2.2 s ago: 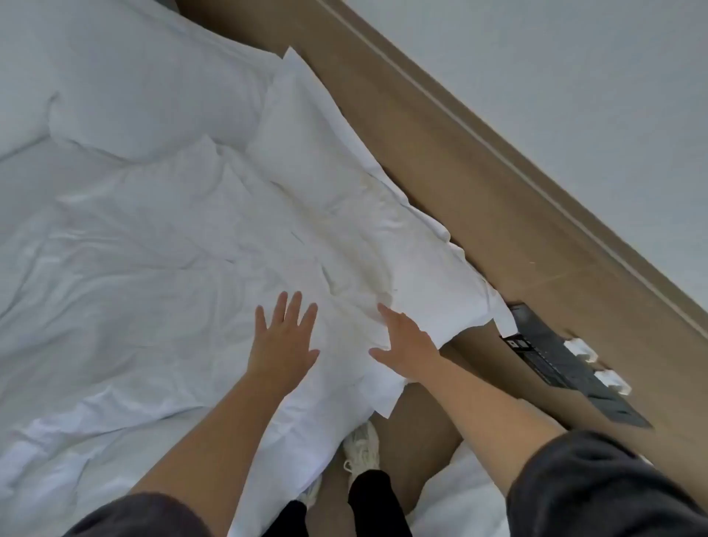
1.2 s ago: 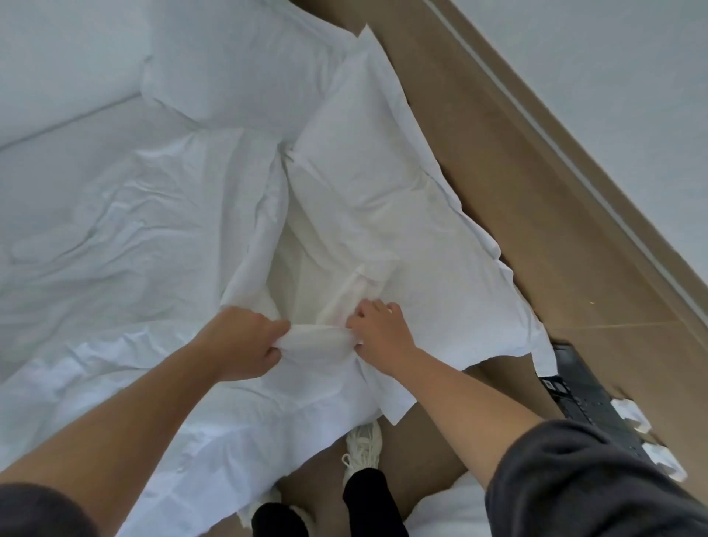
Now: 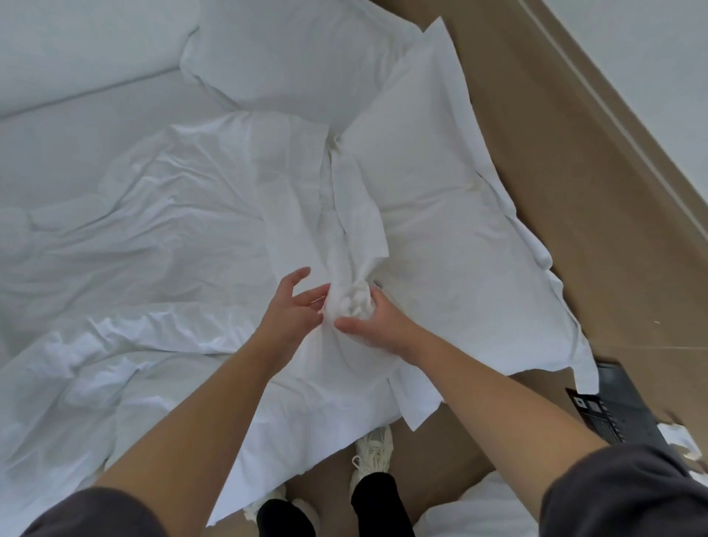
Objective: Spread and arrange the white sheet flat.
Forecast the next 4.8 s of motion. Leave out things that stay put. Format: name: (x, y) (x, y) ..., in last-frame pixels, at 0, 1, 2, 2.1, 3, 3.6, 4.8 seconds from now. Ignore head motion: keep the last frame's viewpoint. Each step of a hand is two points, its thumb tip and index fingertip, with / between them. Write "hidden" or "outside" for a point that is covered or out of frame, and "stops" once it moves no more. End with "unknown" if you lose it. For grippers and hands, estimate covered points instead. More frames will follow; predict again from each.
white duvet with sheet cover: (199, 288) (277, 316) (273, 341) (215, 352) outside outside (12, 368)
left hand: (318, 322)/(316, 275) (357, 262)/(354, 248) (327, 48)/(303, 56) (174, 73)/(153, 81) outside (23, 340)/(11, 354) (112, 384)/(90, 386)
right hand: (333, 321)/(349, 295) (424, 307)/(419, 271) (434, 193)/(455, 181) (360, 216)/(397, 187) (98, 382)/(150, 320) (113, 392)/(177, 315) (69, 327)/(91, 308)

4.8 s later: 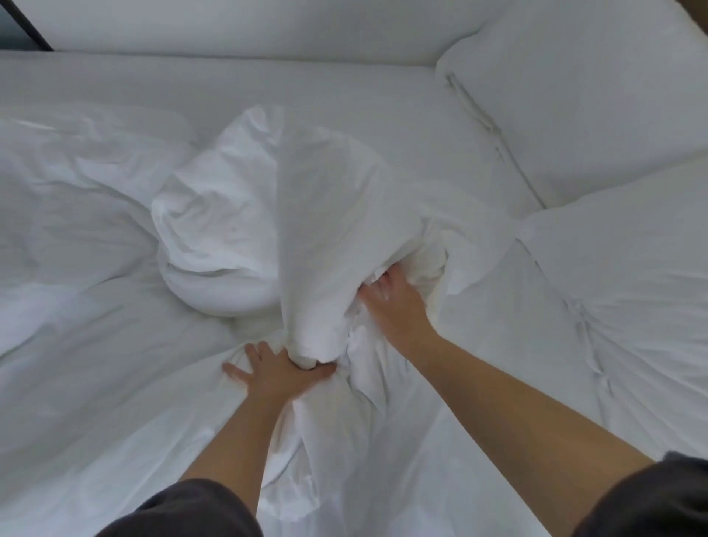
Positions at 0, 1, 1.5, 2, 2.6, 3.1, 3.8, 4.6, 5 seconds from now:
white duvet with sheet cover: (243, 299) outside hidden hidden hidden hidden (304, 352) (112, 349) (128, 322)

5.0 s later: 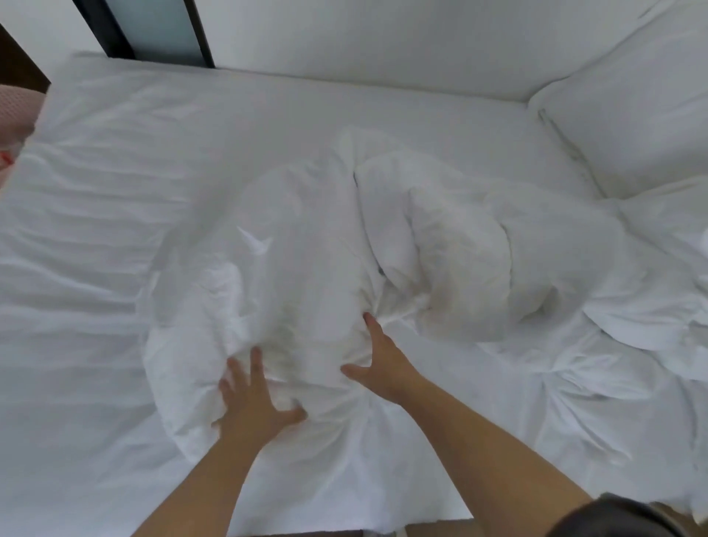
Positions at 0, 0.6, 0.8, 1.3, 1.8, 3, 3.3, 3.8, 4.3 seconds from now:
white duvet with sheet cover: (387, 282) (309, 284) (310, 283) (163, 252) (233, 279) (190, 257) (179, 250) (368, 275) (368, 275)
left hand: (306, 407)/(250, 347) (195, 358)/(152, 339) (174, 352)/(172, 351) outside (193, 395)/(187, 319) (102, 360)/(91, 303) (8, 289)/(28, 286) (235, 325)/(245, 275) (467, 340)/(473, 287)
right hand: (340, 365)/(367, 310) (279, 331)/(323, 304) (278, 337)/(308, 332) (78, 206)/(90, 193) (251, 321)/(217, 269) (212, 314)/(219, 253) (261, 301)/(241, 241) (389, 342)/(376, 280) (627, 384)/(619, 317)

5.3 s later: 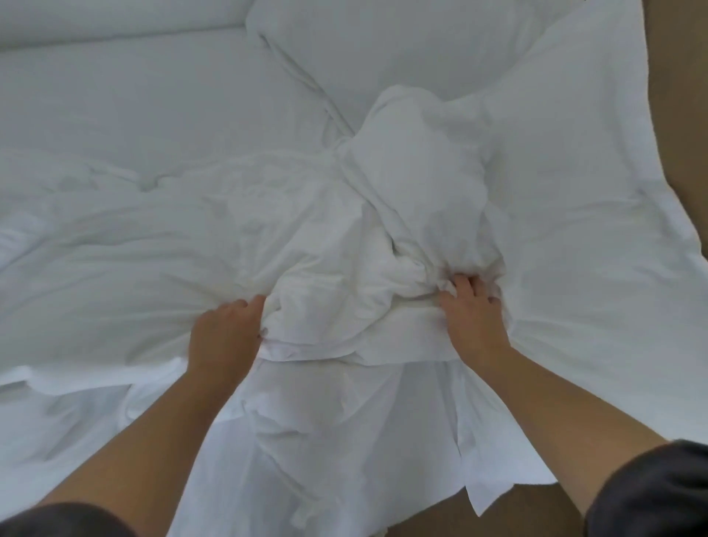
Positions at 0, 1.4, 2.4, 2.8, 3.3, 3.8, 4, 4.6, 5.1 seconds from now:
white duvet with sheet cover: (288, 277) (260, 293) hidden hidden hidden hidden hidden hidden hidden
left hand: (247, 345)/(250, 323) (307, 325)/(302, 333) unknown
right hand: (464, 334)/(449, 304) (375, 344)/(384, 286) unknown

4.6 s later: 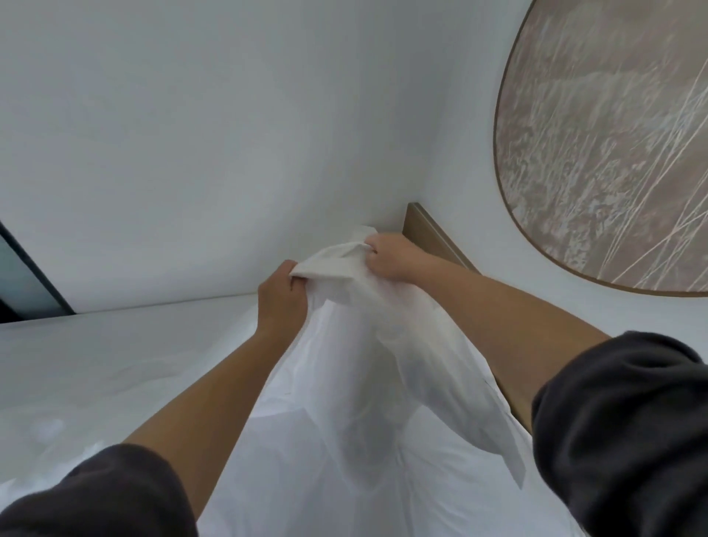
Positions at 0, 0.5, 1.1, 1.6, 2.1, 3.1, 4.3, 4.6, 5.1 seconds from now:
white duvet with sheet cover: (321, 365) (309, 371) (306, 358) (281, 377) (199, 417) (40, 455) outside outside outside
left hand: (291, 278)/(302, 283) (328, 284)/(299, 285) (248, 259)/(246, 253) (211, 303)/(214, 297) (148, 303)/(156, 295) outside outside outside outside
right hand: (371, 254)/(369, 265) (340, 260)/(337, 268) (360, 270)/(348, 236) (320, 256)/(307, 261) (196, 332)/(188, 294) (79, 289)/(67, 291) outside outside outside

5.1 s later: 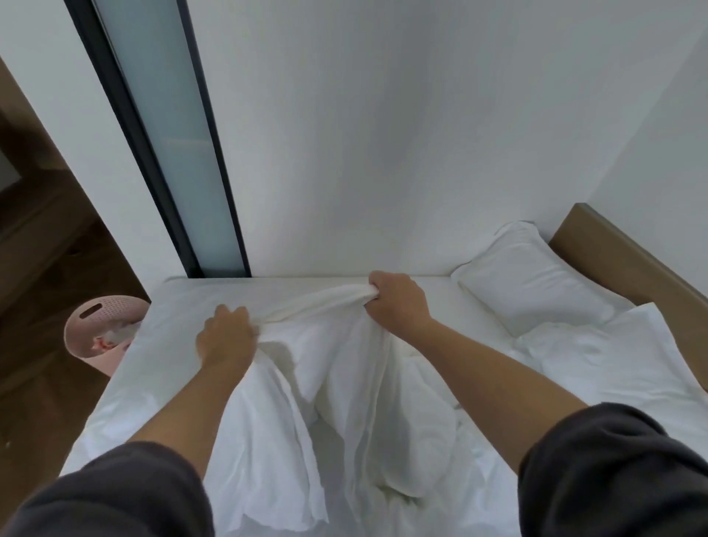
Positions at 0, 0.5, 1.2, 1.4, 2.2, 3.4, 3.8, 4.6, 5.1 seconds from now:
white duvet with sheet cover: (337, 399) (333, 415) (341, 435) (337, 441) (268, 424) (249, 441) (257, 452) (254, 346) (308, 392)
left hand: (240, 326)/(241, 323) (233, 336)/(239, 343) (289, 466)/(284, 464) (301, 486)/(292, 493) (211, 392)/(210, 358) (194, 448)/(199, 429) (189, 408)/(190, 409) (222, 294)/(205, 283) (276, 371)/(268, 352)
right hand: (378, 300)/(376, 298) (393, 339)/(388, 344) (363, 449)/(364, 442) (351, 478)/(355, 465) (258, 397)/(261, 364) (280, 394)/(271, 380) (301, 408)/(307, 409) (268, 291)/(287, 267) (337, 370)/(340, 347)

